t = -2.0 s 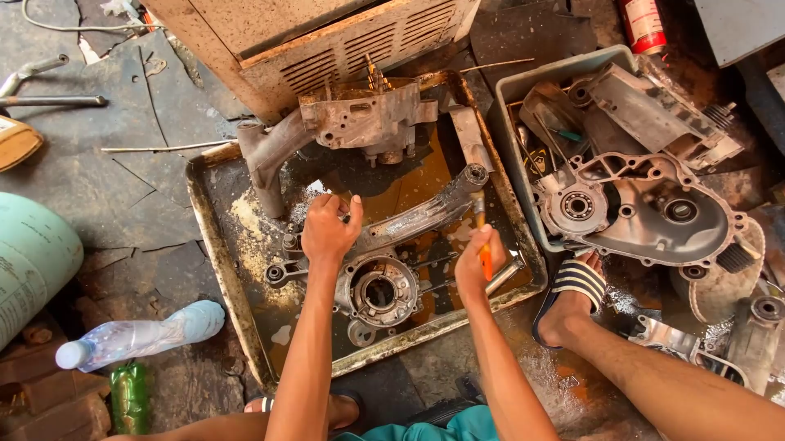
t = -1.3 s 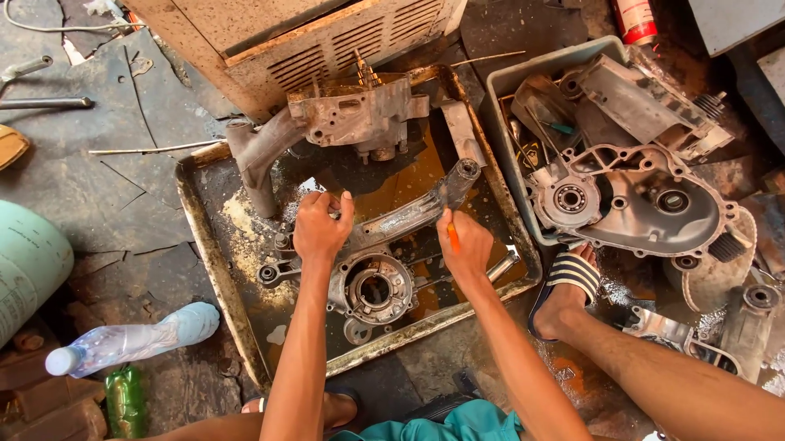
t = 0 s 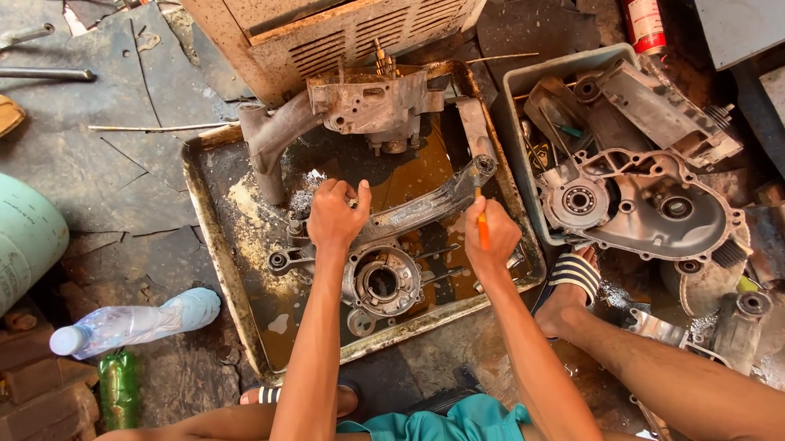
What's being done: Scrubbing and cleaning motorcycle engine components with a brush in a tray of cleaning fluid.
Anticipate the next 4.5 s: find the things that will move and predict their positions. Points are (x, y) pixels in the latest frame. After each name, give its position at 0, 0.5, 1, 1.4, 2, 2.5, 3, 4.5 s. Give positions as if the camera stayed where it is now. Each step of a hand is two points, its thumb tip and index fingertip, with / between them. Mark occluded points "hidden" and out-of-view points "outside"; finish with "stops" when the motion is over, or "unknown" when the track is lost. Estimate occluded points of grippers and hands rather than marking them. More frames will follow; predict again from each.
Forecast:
orange-handled paintbrush: (480, 208) (507, 220) (497, 227) (479, 254) (464, 250) (461, 248) (458, 244) (460, 250)
right hand: (480, 200)/(476, 222) (510, 210)/(489, 232) (501, 223)/(483, 238) (481, 246)/(465, 263) (467, 239)/(451, 250) (457, 238)/(452, 256) (460, 237)/(455, 251) (456, 240)/(455, 259)

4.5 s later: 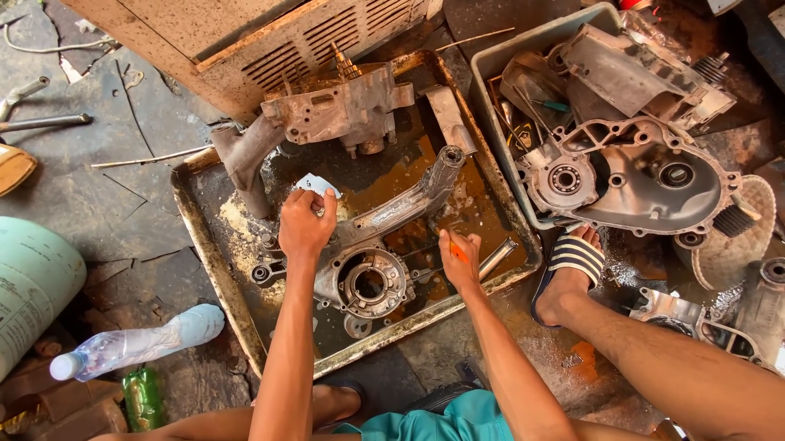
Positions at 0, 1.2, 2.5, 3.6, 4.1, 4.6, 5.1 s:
orange-handled paintbrush: (448, 241) (465, 230) (487, 210) (462, 216) (450, 218) (439, 211) (441, 213)
right hand: (442, 232)/(444, 250) (468, 221)/(456, 236) (496, 202)/(474, 218) (461, 205)/(460, 225) (443, 207)/(452, 222) (431, 194)/(438, 216) (431, 204)/(441, 223)

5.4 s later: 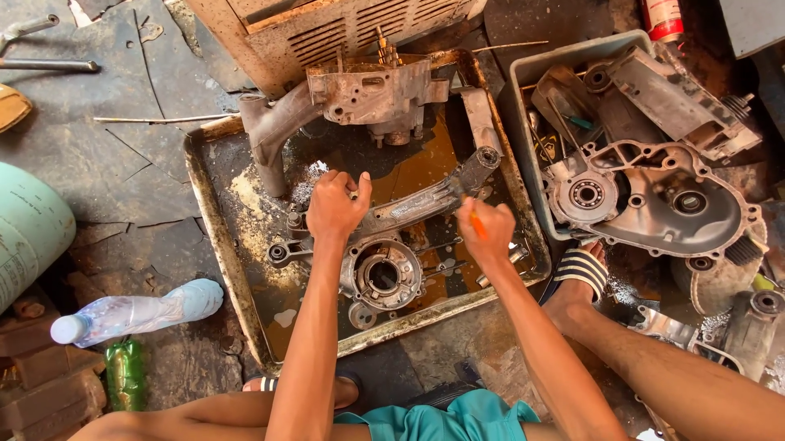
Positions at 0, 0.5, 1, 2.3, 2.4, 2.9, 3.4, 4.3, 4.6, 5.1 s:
orange-handled paintbrush: (471, 214) (495, 211) (489, 215) (502, 216) (501, 222) (508, 228) (511, 216) (517, 221) (486, 240) (476, 230)
right hand: (466, 201)/(467, 222) (495, 207)/(493, 224) (490, 211)/(488, 224) (507, 206)/(501, 224) (504, 207)/(500, 229) (504, 217)/(497, 240) (519, 206)/(499, 223) (513, 209)/(495, 227) (481, 232)/(465, 252) (477, 223)/(457, 237)

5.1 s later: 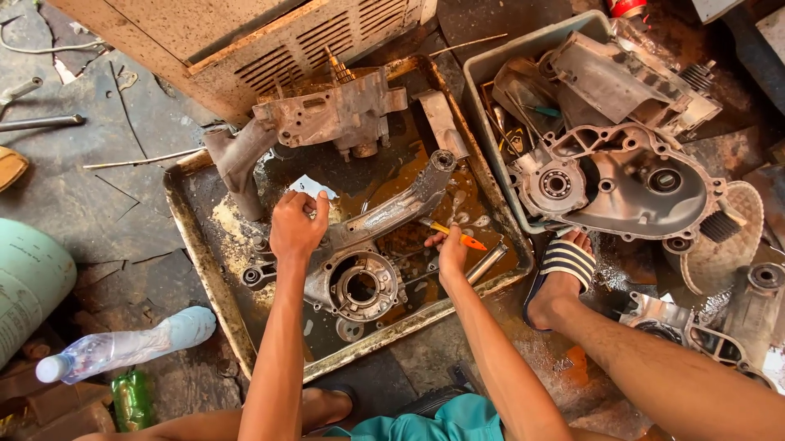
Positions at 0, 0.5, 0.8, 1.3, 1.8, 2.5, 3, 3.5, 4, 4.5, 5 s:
orange-handled paintbrush: (449, 233) (447, 245) (425, 239) (400, 221) (385, 230) (388, 234) (406, 233) (396, 242) (430, 239) (389, 263) (353, 292)
left hand: (324, 196)/(316, 215) (321, 195)/(316, 214) (318, 197)/(315, 215) (322, 199)/(318, 215) (318, 199)/(316, 216) (320, 199)/(316, 216) (313, 197)/(310, 214) (316, 198)/(312, 216) (314, 198)/(311, 215) (282, 190)/(302, 206) (267, 192)/(300, 204)
right hand: (450, 225)/(432, 241) (450, 233)/(441, 251) (420, 221)/(419, 241) (393, 212)/(398, 239) (368, 228)/(370, 249) (381, 235)/(382, 255) (393, 233)/(408, 242) (380, 240)/(384, 262) (417, 237)/(435, 248) (374, 253)/(380, 272) (338, 275)/(347, 295)

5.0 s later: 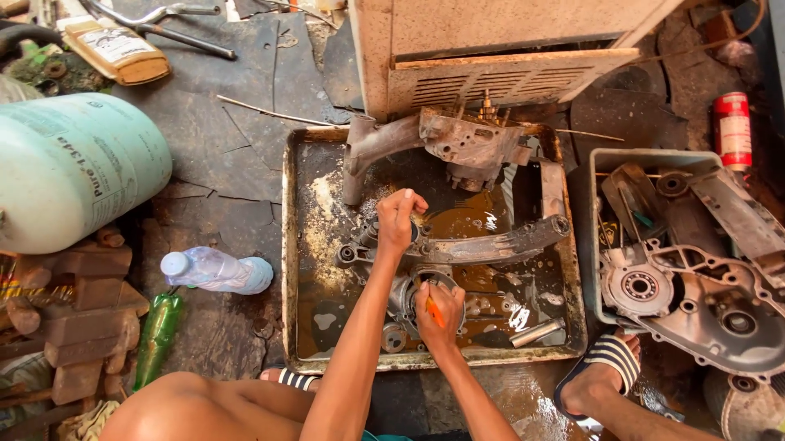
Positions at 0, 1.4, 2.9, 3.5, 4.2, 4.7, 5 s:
orange-handled paintbrush: (432, 306) (477, 284) (451, 303) (496, 286) (458, 289) (438, 286) (440, 291)
left hand: (411, 189)/(428, 209) (420, 192)/(430, 212) (425, 193)/(431, 211) (425, 190)/(432, 211) (434, 194)/(434, 211) stops
right hand: (426, 285)/(422, 307) (470, 269)/(469, 291) (449, 293)/(436, 314) (493, 276)/(480, 303) (447, 283)/(452, 305) (426, 282)/(440, 306) (429, 294)/(444, 310)

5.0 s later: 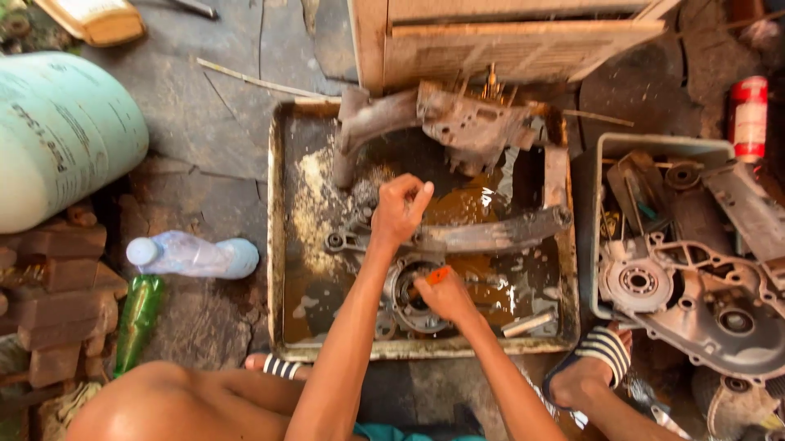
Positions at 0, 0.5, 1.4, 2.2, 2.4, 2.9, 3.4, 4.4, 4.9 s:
orange-handled paintbrush: (432, 279) (438, 300) (524, 287) (433, 289) (428, 282) (420, 285) (447, 267) (444, 278) (453, 280)
right hand: (420, 282)/(435, 299) (421, 293)/(441, 319) (514, 279)/(512, 299) (418, 278)/(436, 305) (416, 274)/(431, 302) (409, 283)/(422, 307) (440, 263)/(450, 290) (432, 273)/(446, 294) (438, 274)/(455, 295)

